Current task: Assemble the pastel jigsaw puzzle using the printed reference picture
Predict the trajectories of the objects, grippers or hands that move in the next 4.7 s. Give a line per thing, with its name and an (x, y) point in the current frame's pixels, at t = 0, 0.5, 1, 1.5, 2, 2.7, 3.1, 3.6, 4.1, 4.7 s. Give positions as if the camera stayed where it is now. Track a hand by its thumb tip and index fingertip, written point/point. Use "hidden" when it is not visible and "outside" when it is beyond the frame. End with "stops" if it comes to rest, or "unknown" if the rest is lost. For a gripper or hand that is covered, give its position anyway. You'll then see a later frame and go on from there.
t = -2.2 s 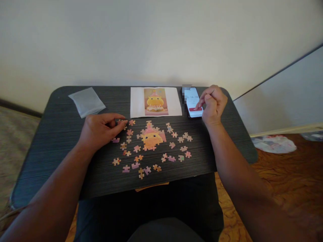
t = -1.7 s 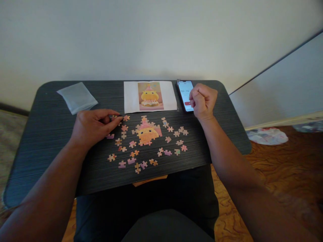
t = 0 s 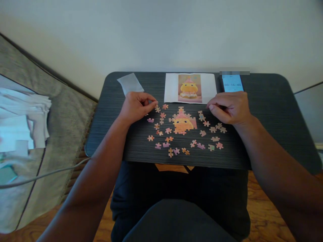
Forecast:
pale pink puzzle piece: (169, 130) (169, 130) (169, 130) (169, 130) (169, 130) (169, 130) (169, 128) (175, 112) (176, 111) (175, 110)
left hand: (156, 104)/(157, 104) (157, 113)/(158, 112) (164, 133)/(166, 128) (166, 131)/(167, 130) (165, 132)/(167, 131) (166, 130)/(167, 132) (166, 128)/(167, 129) (174, 113)/(173, 113) (174, 111)/(174, 112) (173, 110)/(173, 111)

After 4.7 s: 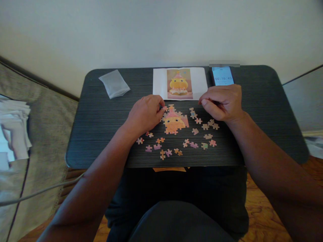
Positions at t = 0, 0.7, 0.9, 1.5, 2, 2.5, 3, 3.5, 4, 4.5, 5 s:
pale pink puzzle piece: (165, 108) (165, 109) (155, 116) (156, 135) stops
pink puzzle piece: (152, 115) (152, 115) (152, 115) (152, 115) (152, 115) (152, 115) (152, 115) (152, 115) (152, 115) (156, 113) (158, 109)
left hand: (163, 109)/(163, 110) (162, 109)/(162, 110) (154, 117)/(154, 118) (150, 135)/(154, 131) (140, 126)/(142, 123) (143, 120)/(144, 117) (152, 115)/(153, 116) (151, 115)/(150, 117) (151, 115)/(151, 115) (153, 115)/(154, 115) (158, 110)/(159, 110)
right hand: (198, 106)/(201, 108) (201, 104)/(202, 108) (202, 103)/(202, 107) (202, 104)/(201, 106) (202, 103)/(201, 106) (202, 103)/(201, 107) (201, 103)/(202, 106) (203, 102)/(204, 106) stops

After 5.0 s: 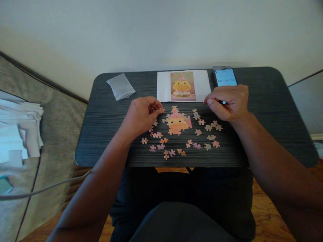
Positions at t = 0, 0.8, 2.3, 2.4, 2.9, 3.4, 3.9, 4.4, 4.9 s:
pink and orange puzzle piece: (158, 107) (158, 107) (160, 108) (160, 107) (168, 106) (171, 107) (171, 108) (171, 108) (163, 110)
left hand: (162, 111)/(163, 111) (150, 117)/(151, 118) (158, 108)/(157, 110) (159, 108)/(158, 110) (165, 107)/(167, 108) (168, 108)/(168, 109) (167, 108)/(168, 109) (168, 107)/(167, 109) (159, 110)/(160, 111)

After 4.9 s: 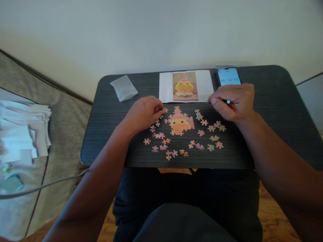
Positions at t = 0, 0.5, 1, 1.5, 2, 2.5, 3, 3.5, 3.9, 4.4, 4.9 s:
salmon pink puzzle piece: hidden (141, 116) (141, 116) (141, 116) (147, 113) (173, 108) (173, 109) (174, 109) (174, 109) hidden hidden
left hand: (161, 111)/(162, 111) (145, 107)/(149, 105) (140, 114)/(141, 113) (141, 119)/(140, 117) (148, 116)/(146, 113) (171, 109)/(171, 111) (171, 108)/(172, 110) (171, 109)/(172, 110) (171, 109)/(172, 111) (165, 114)/(164, 114) (151, 115)/(150, 113)

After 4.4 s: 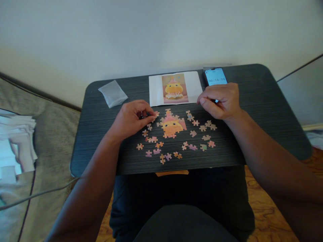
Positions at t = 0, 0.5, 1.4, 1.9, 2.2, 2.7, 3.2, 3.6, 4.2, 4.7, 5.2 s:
pale pink puzzle piece: (154, 139) (154, 139) (154, 139) (154, 139) (154, 139) (154, 139) (156, 139) (156, 133) (163, 111) stops
left hand: (156, 117)/(156, 117) (143, 119)/(141, 117) (141, 117)/(139, 118) (142, 117)/(141, 116) (144, 119)/(142, 117) (152, 141)/(154, 137) (153, 140)/(156, 138) (154, 136)/(155, 133) (161, 113)/(161, 113) stops

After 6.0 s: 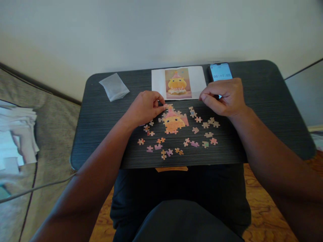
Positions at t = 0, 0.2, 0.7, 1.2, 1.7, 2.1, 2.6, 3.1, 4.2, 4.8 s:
pale pink puzzle piece: (167, 106) (167, 106) (166, 106) (166, 106) (167, 106) (164, 107) (167, 137) stops
left hand: (165, 108)/(163, 108) (165, 108)/(163, 108) (164, 108)/(164, 107) (164, 108)/(164, 107) (164, 108)/(164, 107) (162, 109)/(162, 108) (163, 137)/(168, 138) (167, 136)/(166, 135) (168, 129)/(167, 115) (169, 129)/(165, 117)
right hand: (198, 100)/(203, 104) (200, 100)/(201, 103) (174, 119)/(171, 114) (176, 119)/(170, 116) (176, 119)/(170, 116) (176, 119)/(170, 114) (178, 120)/(170, 116) (176, 136)/(167, 111) (177, 132)/(168, 107) (177, 131)/(167, 107)

